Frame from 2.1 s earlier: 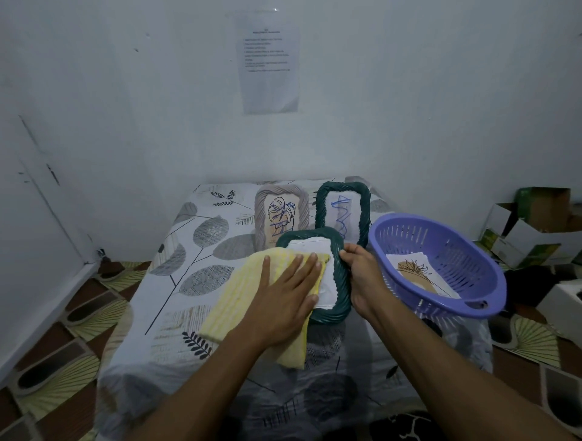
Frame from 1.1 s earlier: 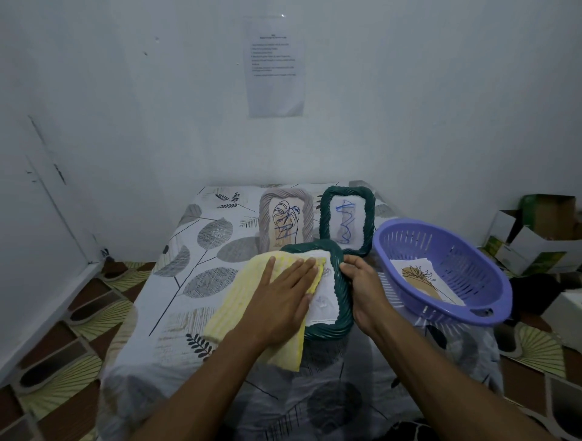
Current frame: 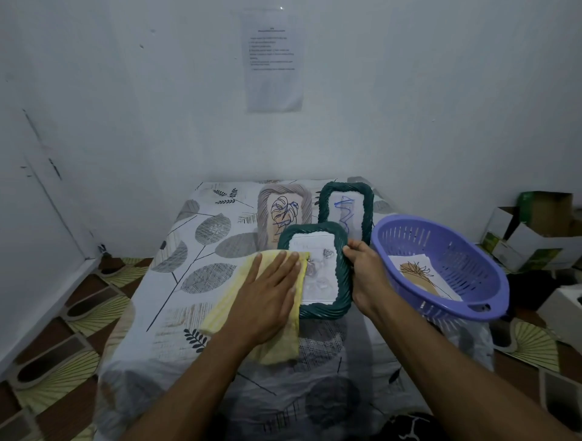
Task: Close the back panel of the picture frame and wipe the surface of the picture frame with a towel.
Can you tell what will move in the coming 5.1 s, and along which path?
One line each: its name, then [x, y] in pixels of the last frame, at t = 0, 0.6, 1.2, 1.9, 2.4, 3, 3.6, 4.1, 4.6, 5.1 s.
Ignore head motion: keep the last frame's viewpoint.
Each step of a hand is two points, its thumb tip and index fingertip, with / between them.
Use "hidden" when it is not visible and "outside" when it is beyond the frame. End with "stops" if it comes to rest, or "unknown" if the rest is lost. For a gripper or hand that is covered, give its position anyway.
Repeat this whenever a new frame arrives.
yellow striped towel: [259, 306] [268, 294] [273, 305] [249, 319] [271, 308] [266, 313] [215, 320] [179, 320] [184, 307] [184, 307]
green picture frame with grey sketch: [314, 270] [305, 279] [305, 284] [319, 274] [325, 272] [323, 269] [306, 269] [262, 269] [249, 257] [226, 233]
left hand: [291, 286]/[297, 258] [306, 271]/[313, 242] [307, 287]/[314, 258] [267, 304]/[268, 292] [308, 305]/[317, 288] [292, 303]/[297, 282] [233, 306]/[227, 283] [201, 281]/[203, 276] [219, 246]/[226, 247] [200, 215]/[209, 215]
right hand: [343, 249]/[334, 244] [332, 258]/[324, 252] [333, 262]/[325, 256] [348, 256]/[342, 250] [354, 255]/[347, 250] [354, 254]/[347, 248] [337, 251]/[330, 245] [291, 250]/[287, 243] [281, 244]/[273, 234] [277, 282]/[276, 273]

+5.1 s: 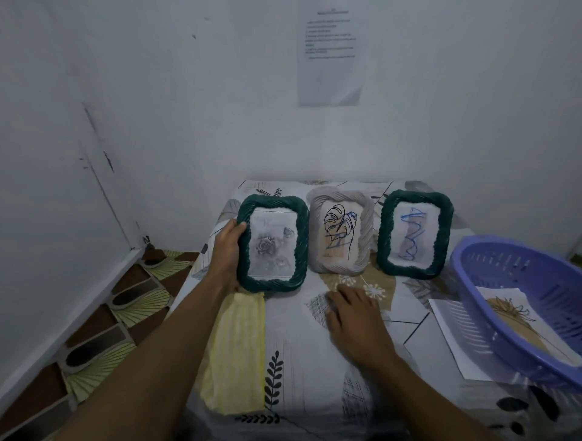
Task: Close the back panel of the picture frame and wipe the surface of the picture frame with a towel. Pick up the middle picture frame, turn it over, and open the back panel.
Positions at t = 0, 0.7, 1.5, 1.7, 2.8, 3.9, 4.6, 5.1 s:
green picture frame with grey sketch: [273, 244] [265, 226] stops
grey picture frame: [340, 231] [340, 231] [340, 231] [340, 231] [342, 233] [360, 286] [355, 334] [351, 336]
brown cardboard back panel: hidden hidden hidden hidden hidden [352, 281] [350, 330] [346, 333]
left hand: [247, 223]/[257, 223] [243, 208]/[251, 206] [302, 300]/[296, 277] [302, 305]/[295, 282] [314, 233]/[318, 237] [329, 265]/[322, 250] [315, 267]/[318, 250] [311, 271]/[315, 251]
right hand: [330, 307]/[328, 294] [329, 308]/[326, 293] [339, 306]/[334, 297] [340, 309]/[337, 299] [372, 311]/[375, 286] [389, 246]/[381, 250] [382, 273]/[386, 276] [389, 280]/[386, 279]

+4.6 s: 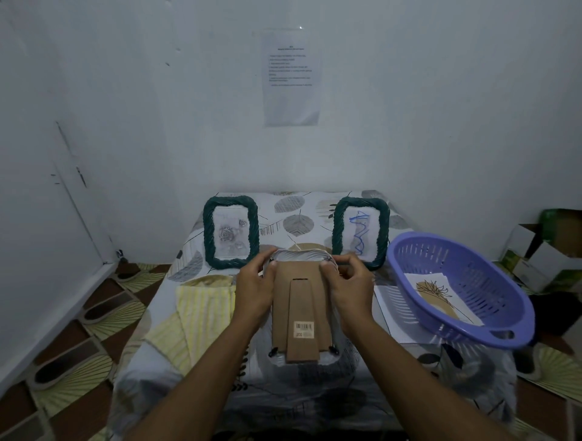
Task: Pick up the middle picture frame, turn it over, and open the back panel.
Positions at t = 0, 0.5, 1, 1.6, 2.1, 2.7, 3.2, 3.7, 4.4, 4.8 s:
grey picture frame: [303, 307] [300, 310] [310, 301] [309, 272] [304, 273] [309, 274] [316, 277] [337, 303] [342, 306] [345, 309]
brown cardboard back panel: [302, 307] [299, 311] [309, 300] [309, 272] [304, 274] [309, 274] [316, 278] [336, 303] [341, 303] [344, 302]
left hand: [273, 260]/[276, 245] [270, 263]/[274, 247] [274, 277]/[279, 263] [298, 287]/[272, 253] [287, 300]/[266, 255] [285, 300]/[272, 258] [284, 292]/[280, 261] [308, 300]/[304, 302] [340, 293]/[335, 295] [325, 293]/[330, 278]
right hand: [325, 260]/[328, 262] [331, 266]/[329, 265] [341, 257]/[342, 257] [342, 277]/[345, 256] [325, 310]/[337, 261] [339, 304]/[343, 265] [353, 298]/[348, 267] [379, 312]/[371, 308] [377, 304]/[369, 294] [377, 304]/[367, 291]

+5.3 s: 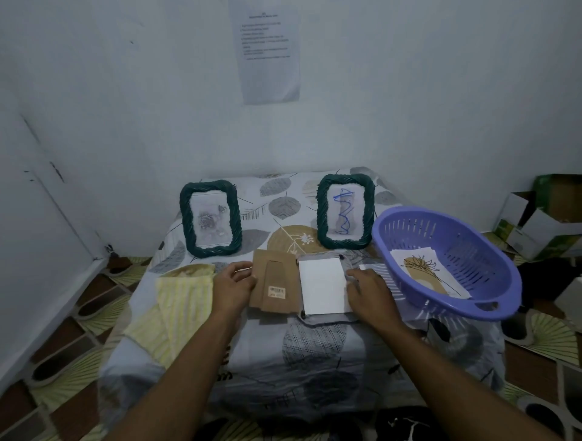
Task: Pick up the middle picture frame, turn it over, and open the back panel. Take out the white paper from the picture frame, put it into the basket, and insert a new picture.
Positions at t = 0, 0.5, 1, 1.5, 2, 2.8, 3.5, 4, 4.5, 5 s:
grey picture frame: [325, 289] [308, 290] stops
brown cardboard back panel: [276, 283] [236, 292] [242, 293] stops
paper leaf picture with white back: [324, 286] [324, 286] [324, 286] [324, 286] [311, 286] [361, 269] [396, 288] [393, 295] stops
left hand: [253, 280]/[253, 266] [214, 290]/[216, 280] [241, 292]/[240, 286] [299, 287]/[284, 274] [300, 285]/[291, 265] [340, 270]/[339, 263] [381, 282]/[373, 279] [363, 276]/[364, 280] [259, 288]/[252, 286] [274, 281]/[268, 274]
right hand: [353, 283]/[349, 281] [338, 284]/[335, 277] [345, 289]/[337, 278] [342, 287]/[336, 276] [340, 286]/[335, 275] [395, 258]/[396, 249] [393, 257]/[393, 247] [383, 266]/[388, 255] [326, 277]/[324, 265] [348, 258]/[341, 253]

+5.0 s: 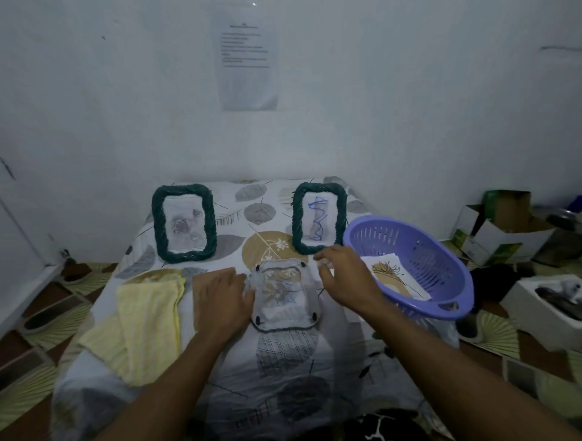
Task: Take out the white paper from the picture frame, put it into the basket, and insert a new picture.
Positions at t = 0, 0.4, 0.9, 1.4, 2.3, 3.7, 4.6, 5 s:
brown cardboard back panel: [213, 293] [213, 293] [213, 293] [213, 293] [213, 293] [213, 293] [226, 280] [281, 277]
paper flower picture with white back: [394, 277] [388, 279] [382, 270] [384, 258] [286, 293] [281, 287] [285, 295] [285, 295]
left hand: [249, 286]/[243, 280] [351, 255]/[334, 244] [364, 263]/[353, 244] [364, 256]/[356, 243] [267, 291]/[267, 280] [261, 288]/[261, 276] [234, 278]/[219, 265] [291, 273]/[275, 258]
right hand: [321, 262]/[315, 258] [380, 267]/[382, 262] [378, 276]/[387, 281] [380, 234]/[384, 241] [300, 289]/[301, 280] [301, 288]/[302, 275] [302, 285]/[303, 274] [298, 266]/[299, 254]

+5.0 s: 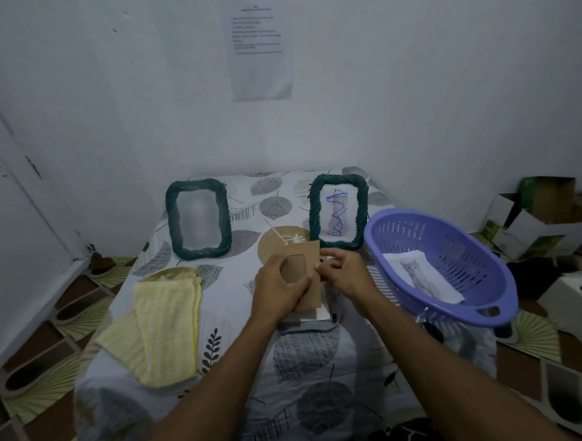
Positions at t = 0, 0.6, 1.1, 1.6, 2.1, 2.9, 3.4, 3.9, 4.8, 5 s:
grey picture frame: [305, 303] [305, 303] [305, 303] [305, 303] [302, 297] [302, 297] [303, 296] [302, 296] [294, 282] [294, 281]
brown cardboard back panel: [298, 275] [304, 287] [303, 296] [303, 296] [303, 296] [303, 297] [304, 297] [304, 297] [295, 279] [295, 278]
left hand: [309, 271]/[292, 255] [282, 284]/[280, 260] [284, 289]/[281, 265] [287, 294]/[280, 274] [287, 293]/[281, 274] [285, 288]/[284, 275] [285, 289]/[283, 272] [284, 288]/[283, 275] [285, 311]/[272, 307] [284, 312]/[274, 306]
right hand: [317, 264]/[317, 251] [323, 273]/[319, 255] [320, 285]/[320, 280] [320, 285]/[318, 275] [320, 285]/[319, 275] [319, 286]/[319, 275] [317, 279]/[321, 265] [315, 279]/[317, 264] [326, 305]/[326, 297] [323, 307]/[322, 298]

